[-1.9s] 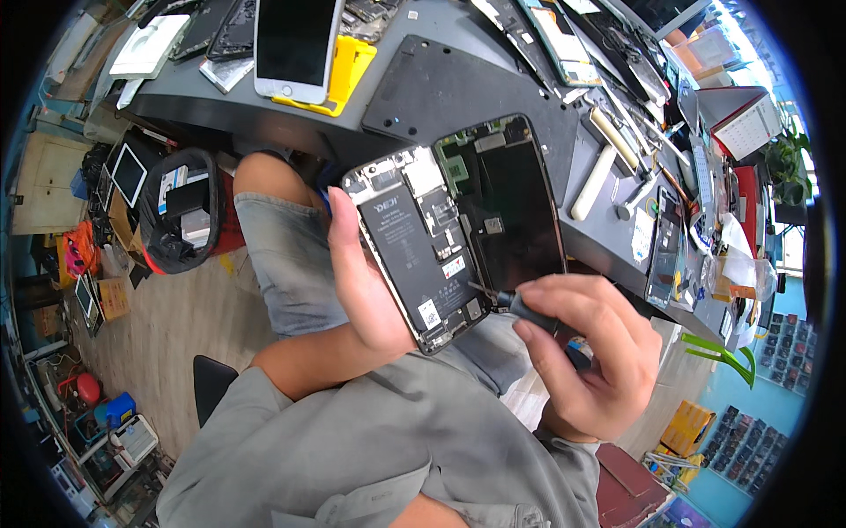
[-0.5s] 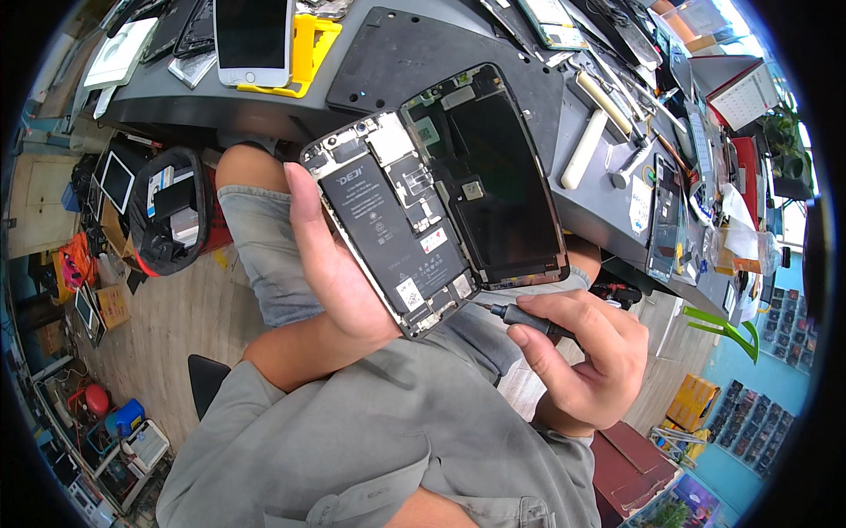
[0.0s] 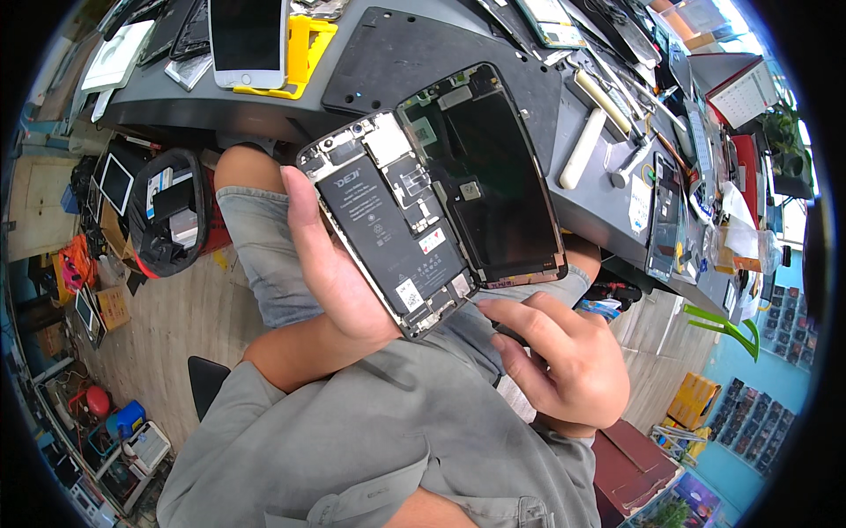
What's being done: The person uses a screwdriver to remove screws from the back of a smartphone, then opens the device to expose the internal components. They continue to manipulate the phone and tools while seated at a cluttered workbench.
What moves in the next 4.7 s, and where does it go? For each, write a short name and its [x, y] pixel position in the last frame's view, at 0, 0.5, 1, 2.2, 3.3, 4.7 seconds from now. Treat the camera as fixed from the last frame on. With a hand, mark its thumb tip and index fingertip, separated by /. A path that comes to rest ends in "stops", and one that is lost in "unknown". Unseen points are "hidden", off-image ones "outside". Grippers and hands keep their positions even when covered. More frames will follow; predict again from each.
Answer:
opened smartphone: [434, 201] [434, 201] [438, 220] [451, 228] stops
dark-handled screwdriver: [518, 337] [522, 345] [520, 253] [524, 243] [519, 247] [530, 329]
left hand: [272, 169]/[402, 124] [276, 167]/[402, 122] [267, 194]/[424, 130] [294, 190]/[463, 153] [315, 172]/[477, 151] [299, 169]/[448, 139]
right hand: [505, 344]/[492, 305] [512, 348]/[482, 299] [508, 273]/[529, 237] [495, 246]/[529, 213] [499, 257]/[524, 230] [515, 340]/[536, 314]

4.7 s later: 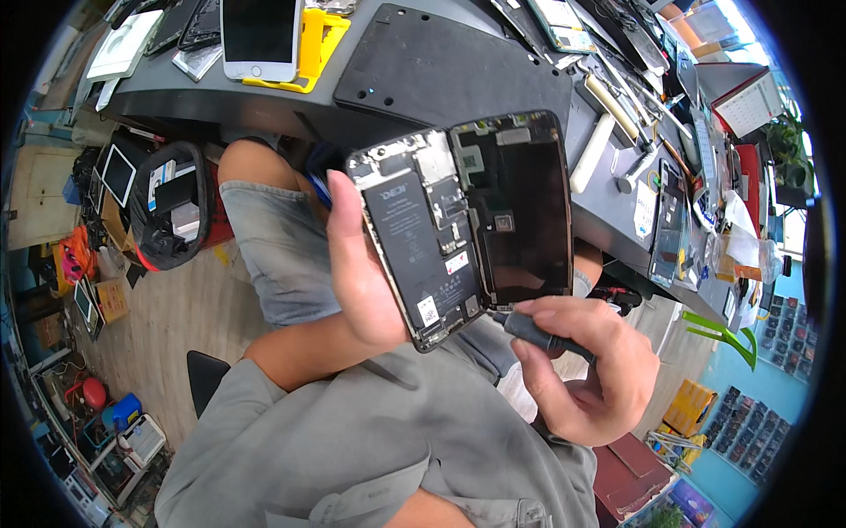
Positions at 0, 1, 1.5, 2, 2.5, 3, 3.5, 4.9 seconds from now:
opened smartphone: [461, 226] [465, 234] [466, 237] [466, 236] [468, 242] [466, 240] [469, 240] [452, 220]
dark-handled screwdriver: [535, 331] [540, 273] [526, 270] [525, 268] [523, 275] [522, 274] [525, 272] [555, 310]
left hand: [309, 164]/[461, 138] [288, 193]/[469, 155] [284, 208]/[468, 163] [278, 205]/[484, 162] [291, 211]/[494, 178] [294, 213]/[476, 174] [285, 212]/[478, 166] [272, 179]/[458, 125]
right hand: [520, 342]/[543, 316] [518, 285]/[561, 260] [506, 280]/[543, 256] [506, 278]/[541, 252] [486, 285]/[517, 250] [496, 293]/[525, 227] [504, 282]/[534, 241] [529, 316]/[565, 291]

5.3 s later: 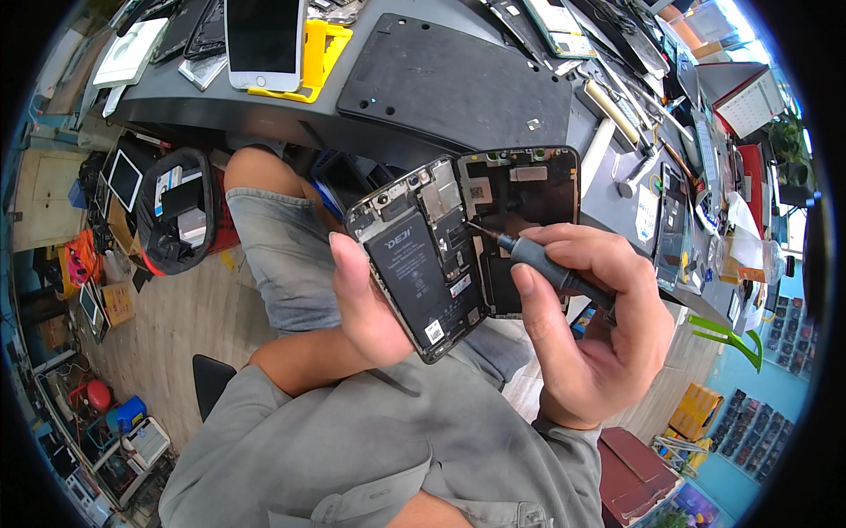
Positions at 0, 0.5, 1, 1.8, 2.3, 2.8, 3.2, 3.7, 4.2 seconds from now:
opened smartphone: [464, 244] [467, 246] [471, 251] [469, 249] [468, 247] [467, 246] [446, 228] [426, 202] [433, 208]
dark-handled screwdriver: [541, 260] [540, 253] [541, 252] [537, 250] [540, 248] [539, 251] [535, 299] [519, 323] [530, 323]
left hand: [283, 231]/[475, 167] [305, 226]/[475, 190] [282, 253]/[473, 190] [307, 233]/[481, 186] [309, 224]/[483, 181] [288, 229]/[475, 178] [275, 199]/[436, 145] [256, 186]/[386, 121] [258, 192]/[394, 124]
right hand: [524, 274]/[559, 251] [521, 266]/[554, 242] [516, 261]/[551, 241] [514, 263]/[540, 202] [506, 262]/[541, 198] [521, 265]/[548, 209] [520, 307]/[543, 263] [508, 333]/[519, 297] [515, 334]/[533, 299]

